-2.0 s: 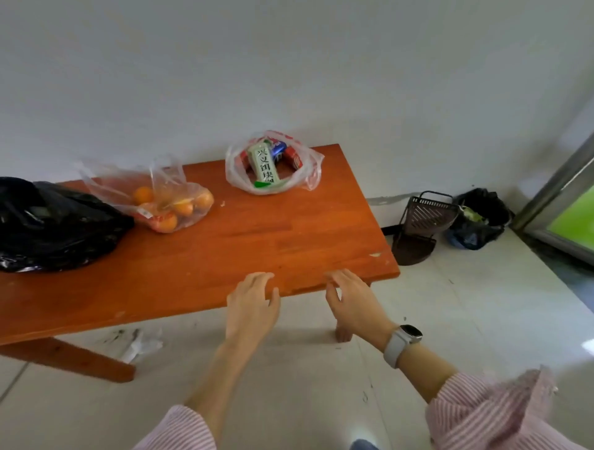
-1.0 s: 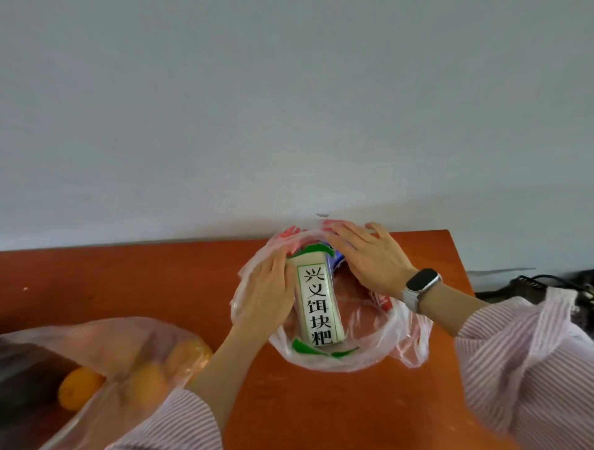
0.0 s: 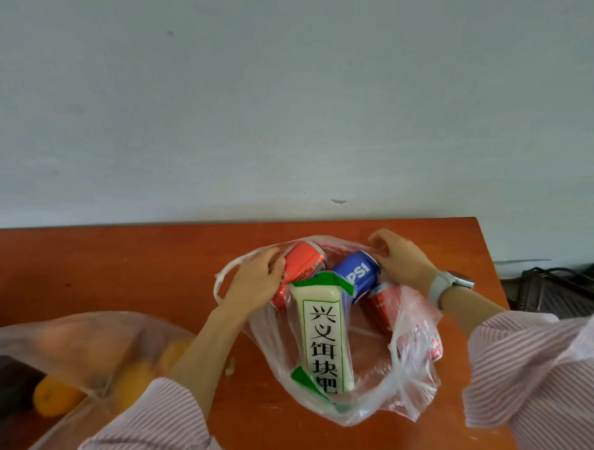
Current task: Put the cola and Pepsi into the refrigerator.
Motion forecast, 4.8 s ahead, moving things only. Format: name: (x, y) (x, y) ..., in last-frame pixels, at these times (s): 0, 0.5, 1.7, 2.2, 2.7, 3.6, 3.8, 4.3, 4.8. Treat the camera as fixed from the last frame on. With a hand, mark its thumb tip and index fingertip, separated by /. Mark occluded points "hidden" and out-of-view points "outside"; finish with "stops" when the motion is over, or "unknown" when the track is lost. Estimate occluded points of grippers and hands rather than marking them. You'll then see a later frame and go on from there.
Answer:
red cola can: (298, 269) (298, 269) (298, 269) (297, 269) (264, 253) outside hidden hidden hidden
blue Pepsi can: (355, 276) (355, 276) (355, 276) (341, 281) (345, 256) outside outside hidden hidden
white and green rice cake package: (323, 336) (322, 341) (344, 341) stops
left hand: (282, 254)/(283, 247) (276, 298)/(272, 265) (261, 252)/(259, 252) (305, 298)/(291, 237) (275, 256)/(251, 239) outside unknown
right hand: (370, 255)/(368, 244) (308, 282)/(299, 266) (362, 249)/(349, 240) (363, 268)/(327, 242) (360, 269)/(343, 228) outside unknown

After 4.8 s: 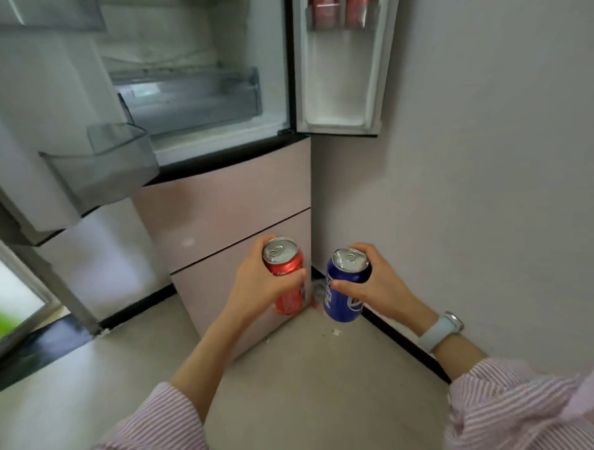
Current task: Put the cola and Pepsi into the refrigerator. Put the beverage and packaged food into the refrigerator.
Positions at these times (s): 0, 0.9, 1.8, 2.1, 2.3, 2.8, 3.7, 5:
red cola can: (285, 275) (107, 67) (103, 140) (98, 146) (98, 146) (112, 128) hidden hidden
blue Pepsi can: (346, 284) (143, 70) (129, 133) (122, 135) (122, 135) (133, 113) hidden hidden
left hand: (305, 275)/(286, 242) (135, 76)/(85, 33) (112, 135)/(84, 127) (107, 136)/(71, 134) (103, 131)/(56, 125) (111, 154)/(75, 144) outside unknown
right hand: (330, 284)/(343, 249) (133, 69)/(136, 39) (118, 129)/(96, 117) (110, 130)/(77, 107) (113, 129)/(80, 104) (136, 133)/(112, 124) outside unknown

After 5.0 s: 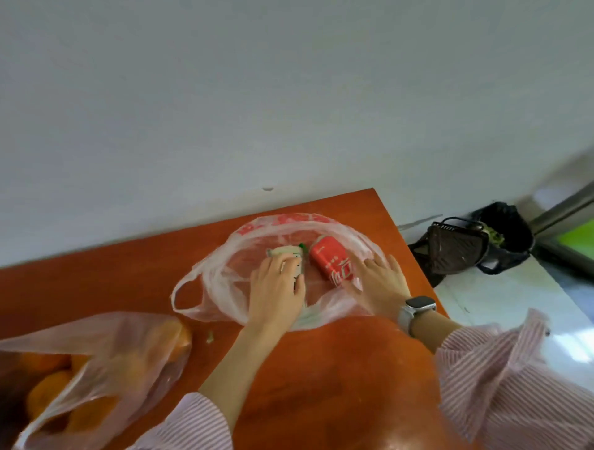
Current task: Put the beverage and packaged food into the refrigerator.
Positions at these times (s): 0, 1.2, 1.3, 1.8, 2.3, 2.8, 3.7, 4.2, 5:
white plastic bag with red print: (283, 269) (289, 280) (290, 275) (289, 275) (289, 275) (289, 275) (289, 275) (289, 275) hidden
red cola can: (332, 260) (323, 261) (324, 262) (325, 260) (328, 260) (319, 235) (362, 326) outside hidden
white and green rice cake package: (289, 269) (289, 269) (289, 269) (292, 276) (295, 258) (285, 218) (296, 368) outside hidden
left hand: (299, 271)/(298, 253) (295, 230)/(294, 225) (280, 230)/(281, 222) (305, 272)/(273, 246) (311, 271)/(297, 219) (298, 210)/(238, 163) (328, 338)/(274, 278) outside unknown
right hand: (342, 276)/(348, 246) (320, 278)/(332, 239) (321, 281)/(334, 236) (324, 277)/(333, 236) (324, 278)/(334, 235) (319, 260)/(335, 219) (364, 348)/(375, 294) outside unknown

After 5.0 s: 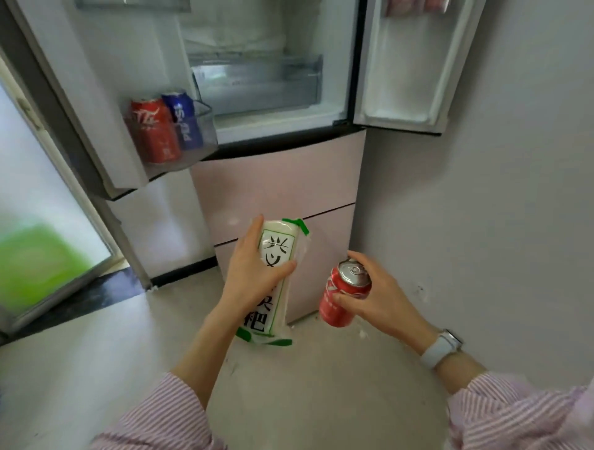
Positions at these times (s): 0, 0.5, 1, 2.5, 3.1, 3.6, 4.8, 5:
red cola can: (344, 293) (312, 87) outside outside outside outside hidden hidden
white and green rice cake package: (271, 280) (254, 65) outside outside outside outside outside outside
left hand: (297, 260)/(261, 210) (274, 48)/outside outside outside outside outside outside outside
right hand: (331, 299)/(343, 253) (305, 86)/(312, 49) outside outside outside outside outside outside

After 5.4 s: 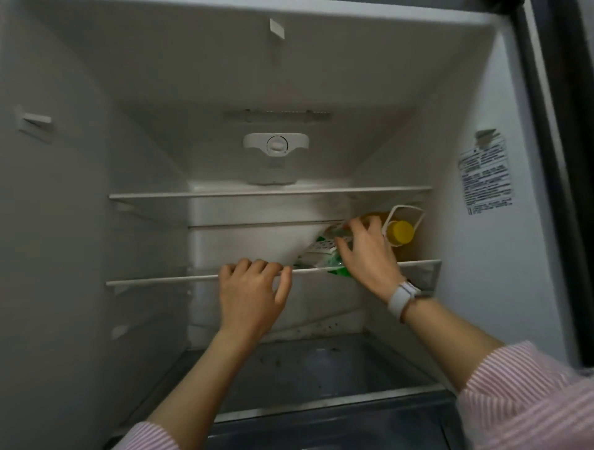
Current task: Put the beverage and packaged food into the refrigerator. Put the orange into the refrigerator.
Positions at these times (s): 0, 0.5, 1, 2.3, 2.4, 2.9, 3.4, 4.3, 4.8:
white and green rice cake package: (327, 253) (314, 257) (319, 256) stops
left hand: (284, 268)/(278, 279) (284, 268)/(277, 278) (271, 283)/(265, 270) unknown
right hand: (336, 236)/(344, 229) (321, 253)/(319, 259) (340, 286)/(333, 265) unknown

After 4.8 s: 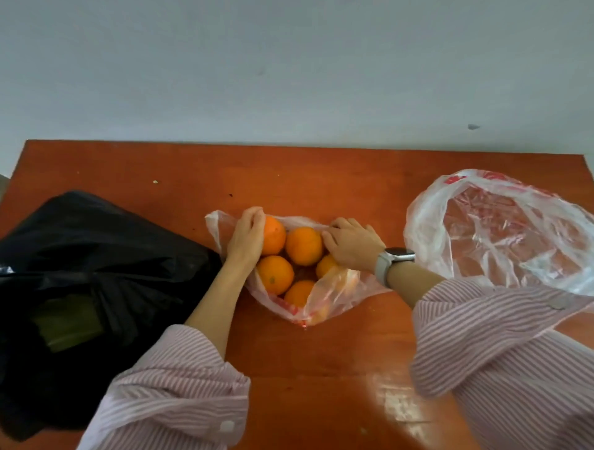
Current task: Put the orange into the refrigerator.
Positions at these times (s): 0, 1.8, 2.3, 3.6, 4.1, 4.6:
clear plastic bag of oranges: (297, 267) outside hidden hidden hidden hidden
orange: (269, 236) outside hidden hidden hidden hidden
orange: (304, 246) outside hidden hidden hidden hidden
left hand: (258, 210)/(260, 206) outside unknown
right hand: (324, 232)/(320, 232) outside unknown

